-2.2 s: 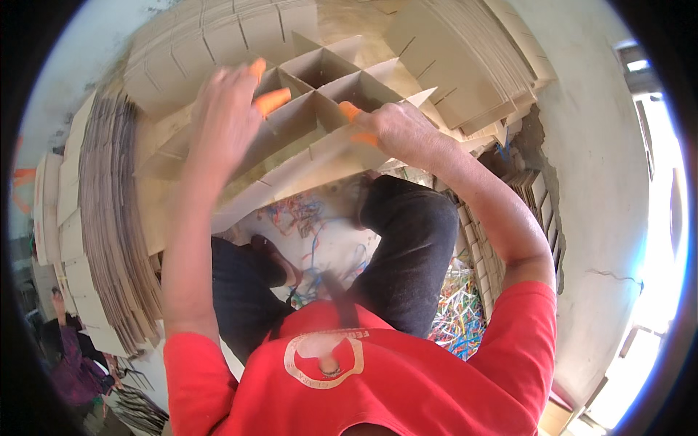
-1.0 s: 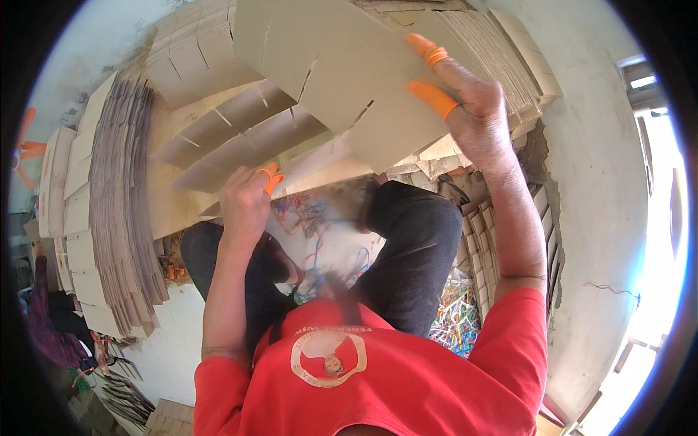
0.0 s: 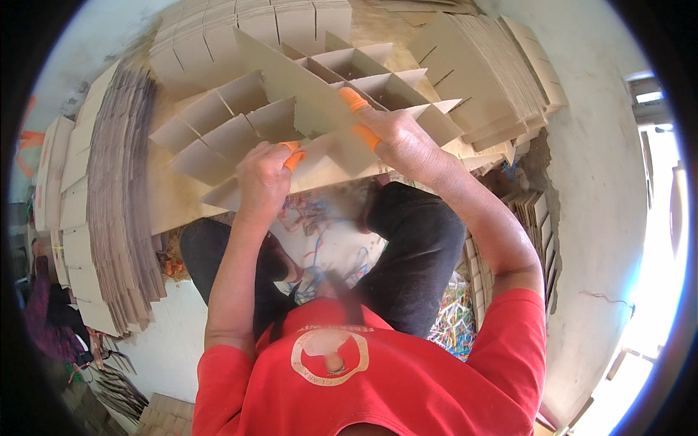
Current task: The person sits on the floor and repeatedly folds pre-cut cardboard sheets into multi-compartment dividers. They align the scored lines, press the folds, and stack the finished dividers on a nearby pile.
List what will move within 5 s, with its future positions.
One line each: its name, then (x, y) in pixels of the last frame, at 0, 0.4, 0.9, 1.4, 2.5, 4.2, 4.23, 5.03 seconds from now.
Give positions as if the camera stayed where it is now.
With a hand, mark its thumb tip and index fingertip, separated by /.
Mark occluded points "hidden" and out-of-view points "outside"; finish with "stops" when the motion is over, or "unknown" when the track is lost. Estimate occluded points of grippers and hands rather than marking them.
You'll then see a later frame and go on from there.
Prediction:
cardboard divider grid: (300, 120) (321, 116) (334, 120) (327, 116) (245, 144) (288, 127) (288, 127) (201, 160)
short slotted cardboard sheet: hidden hidden (455, 75) (492, 77) (305, 88) (271, 138) (271, 138) hidden
short slotted cardboard sheet: hidden hidden hidden hidden hidden (425, 55) (433, 54) (222, 128)
left hand: (291, 156)/(292, 148) (300, 158)/(298, 148) (294, 159)/(292, 147) (296, 157)/(293, 144) (263, 179)/(256, 169) (266, 174)/(257, 165) (266, 174)/(258, 165) (229, 193)/(226, 186)
right hand: (363, 134)/(349, 117) (364, 157)/(346, 137) (490, 103)/(499, 88) (526, 78)/(534, 73) (401, 101)/(402, 61) (447, 57)/(461, 53) (455, 51)/(466, 49) (249, 87)/(225, 60)

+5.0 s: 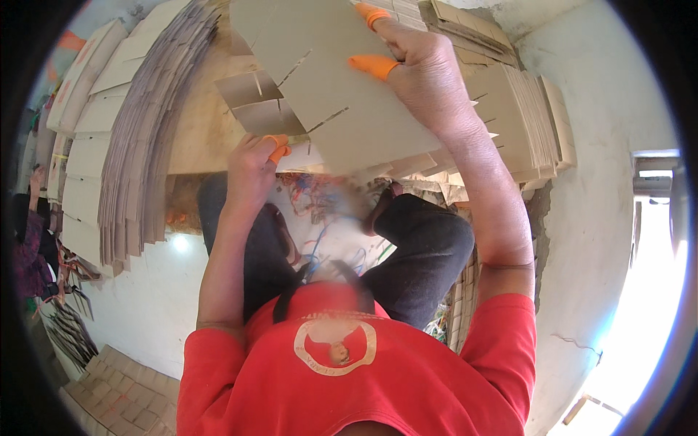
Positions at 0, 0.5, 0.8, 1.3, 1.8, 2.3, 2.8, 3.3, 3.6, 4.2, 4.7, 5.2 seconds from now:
cardboard divider grid: (267, 109) (266, 112) (263, 106) (386, 100) (376, 100) (360, 108) (355, 111) (341, 121) (346, 75) hidden hidden hidden
short slotted cardboard sheet: (333, 82) (325, 88) (315, 85) (295, 100) (293, 105) (289, 109) hidden hidden hidden hidden hidden hidden
short slotted cardboard sheet: hidden hidden hidden hidden hidden hidden hidden hidden hidden (495, 123) (495, 123) (547, 106)
left hand: (282, 150)/(283, 142) (283, 148)/(285, 139) (285, 142)/(287, 135) (292, 142)/(293, 135) (290, 140)/(292, 129) (286, 145)/(288, 138) (305, 131)/(311, 83) (316, 99)/(323, 77) (299, 102)/(315, 76) (142, 109)/(141, 91) (271, 121)/(271, 107) (305, 91)/(304, 78)
right hand: (374, 60)/(361, 30) (347, 66)/(335, 34) (330, 60)/(322, 34) (308, 95)/(303, 76) (321, 128)/(315, 100) (317, 162)/(310, 141) (383, 77)/(407, 61) (371, 126)/(361, 119) (412, 91)/(394, 59) (517, 152)/(528, 142) (530, 155)/(532, 151) (557, 133)/(560, 138)

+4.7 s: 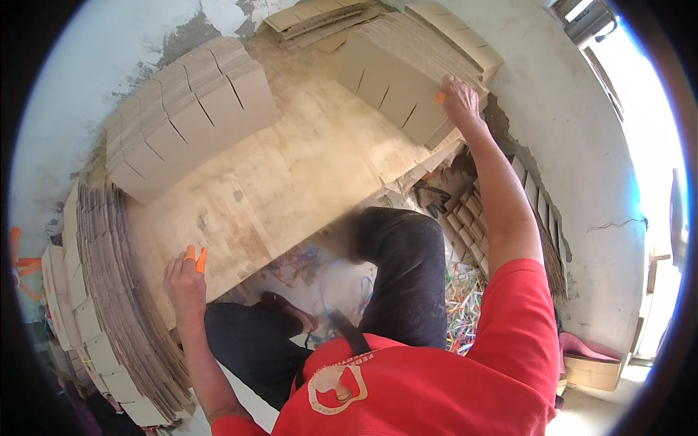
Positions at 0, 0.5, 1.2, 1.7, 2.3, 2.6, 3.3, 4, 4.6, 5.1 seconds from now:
short slotted cardboard sheet: (393, 89) (418, 37) (296, 65) (283, 71) (275, 79) (272, 82) (264, 87) (263, 89) (271, 88) (263, 90)
long slotted cardboard strip: (202, 131) (202, 131) (181, 135) (181, 137) (182, 148) (189, 157) (198, 159) (214, 174) (238, 177) (233, 183)
long slotted cardboard strip: hidden hidden hidden hidden hidden hidden (180, 141) (180, 141) (183, 142) (182, 161)
left hand: (199, 257)/(190, 248) (204, 213)/(196, 204) (208, 102)/(206, 91) (211, 106)/(209, 102) (223, 109)/(227, 99) (230, 121)/(232, 118) (248, 129)/(252, 126) (264, 153)/(252, 139) (210, 105)/(211, 93) (217, 115)/(221, 113)
right hand: (446, 90)/(446, 84) (449, 55)/(457, 57) (333, 91)/(340, 71) (317, 96)/(325, 74) (309, 104)/(314, 79) (309, 104)/(312, 76) (302, 122)/(300, 99) (299, 138)/(293, 92) (308, 130)/(298, 86) (314, 136)/(291, 93)

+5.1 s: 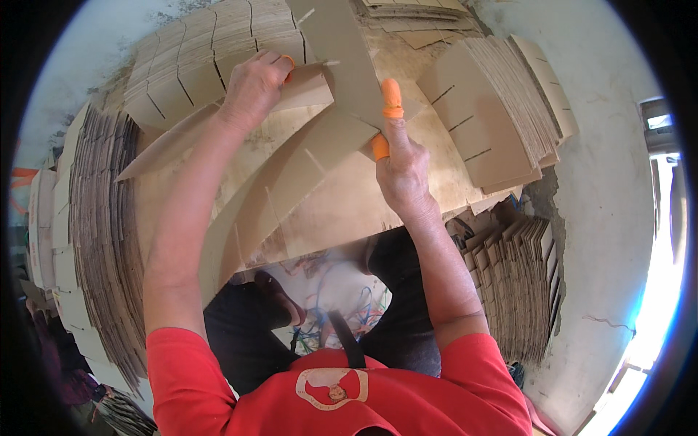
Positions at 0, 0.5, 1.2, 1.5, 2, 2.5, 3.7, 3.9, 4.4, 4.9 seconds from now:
short slotted cardboard sheet: (344, 65) (347, 75) (352, 74) (355, 74) (363, 75) (351, 60) (355, 69) (352, 76) (374, 151) (425, 204)
long slotted cardboard strip: (284, 180) (287, 190) (287, 190) (289, 190) (294, 184) (311, 196) (307, 206) (303, 211) (293, 241) (322, 240)
long slotted cardboard strip: (218, 118) (224, 122) (240, 131) (235, 124) (280, 131) (294, 153) (286, 169) (280, 180) (277, 200) (286, 199)
long slotted cardboard strip: hidden hidden (217, 87) (217, 87) (217, 87) (216, 90) (212, 99) (204, 106) (255, 144) (246, 159)
left hand: (278, 74)/(283, 73) (283, 90)/(295, 81) (291, 97)/(299, 92) (290, 93)/(302, 86) (316, 93)/(301, 77) (265, 55)/(269, 39) (267, 58)/(274, 51) (265, 55)/(270, 51) (298, 112)/(290, 97) (267, 258)/(262, 235)
right hand: (388, 144)/(387, 87) (386, 160)/(380, 99) (384, 162)/(378, 104) (385, 162)/(380, 106) (388, 164)/(383, 108) (388, 161)/(390, 108) (390, 166)/(393, 109) (396, 174)/(392, 114) (391, 186)/(381, 151) (505, 135)/(518, 121)

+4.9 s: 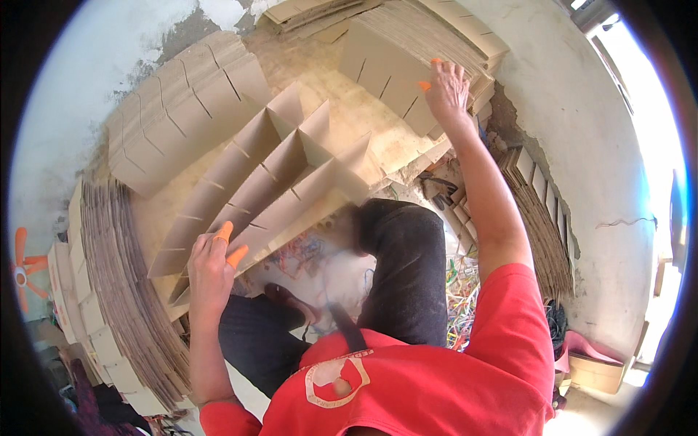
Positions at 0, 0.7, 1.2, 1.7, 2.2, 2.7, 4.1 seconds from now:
long slotted cardboard strip: (278, 218) (283, 218) (278, 227) (277, 226) (262, 240) stops
short slotted cardboard sheet: (387, 78) (395, 55) (300, 115) (300, 116) (283, 142) (286, 151) hidden
short slotted cardboard sheet: hidden hidden hidden hidden hidden (382, 88) (396, 78)
left hand: (242, 248)/(232, 228) (261, 232)/(255, 228) (269, 224)/(261, 218) (268, 222)/(261, 213) (211, 158)/(204, 154) (235, 160)/(221, 156) (344, 156)/(332, 126)
right hand: (427, 80)/(433, 63) (419, 22)/outside (357, 106)/(335, 73) (347, 102)/(330, 67) (329, 154)/(298, 130) (319, 160)/(291, 133) (441, 64)/(444, 59)

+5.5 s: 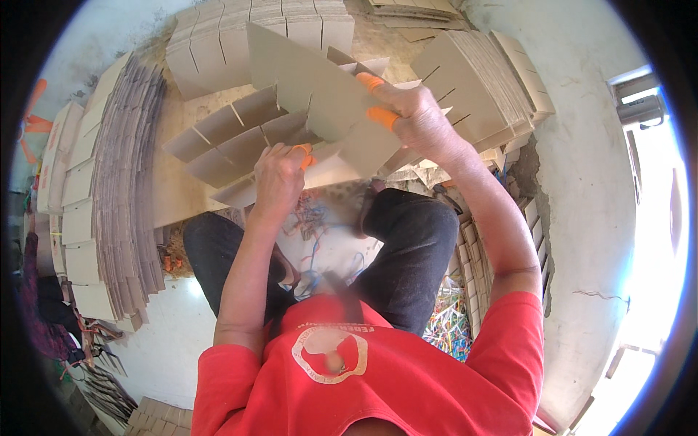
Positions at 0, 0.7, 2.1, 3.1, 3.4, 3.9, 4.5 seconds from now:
long slotted cardboard strip: (311, 169) (329, 157) (308, 170) (284, 178) (287, 179) (286, 175) (294, 173)
short slotted cardboard sheet: (322, 96) (324, 123) (315, 117) hidden hidden hidden hidden
short slotted cardboard sheet: (458, 93) (458, 93) (401, 79) (291, 97) (278, 104) (269, 118) (279, 137)
short slotted cardboard sheet: hidden hidden (361, 114) (365, 86) (365, 86) (365, 86) (383, 105)
left hand: (303, 160)/(307, 150) (311, 159)/(310, 146) (290, 170)/(277, 151) (275, 172)/(278, 166) (273, 171)/(278, 165) (274, 170)/(277, 163) (277, 175)/(263, 160)
right hand: (374, 111)/(362, 84) (380, 133)/(365, 115) (459, 97)/(459, 102) (349, 102)/(344, 70) (326, 114)/(315, 92) (316, 150)/(298, 119) (420, 101)/(431, 91)

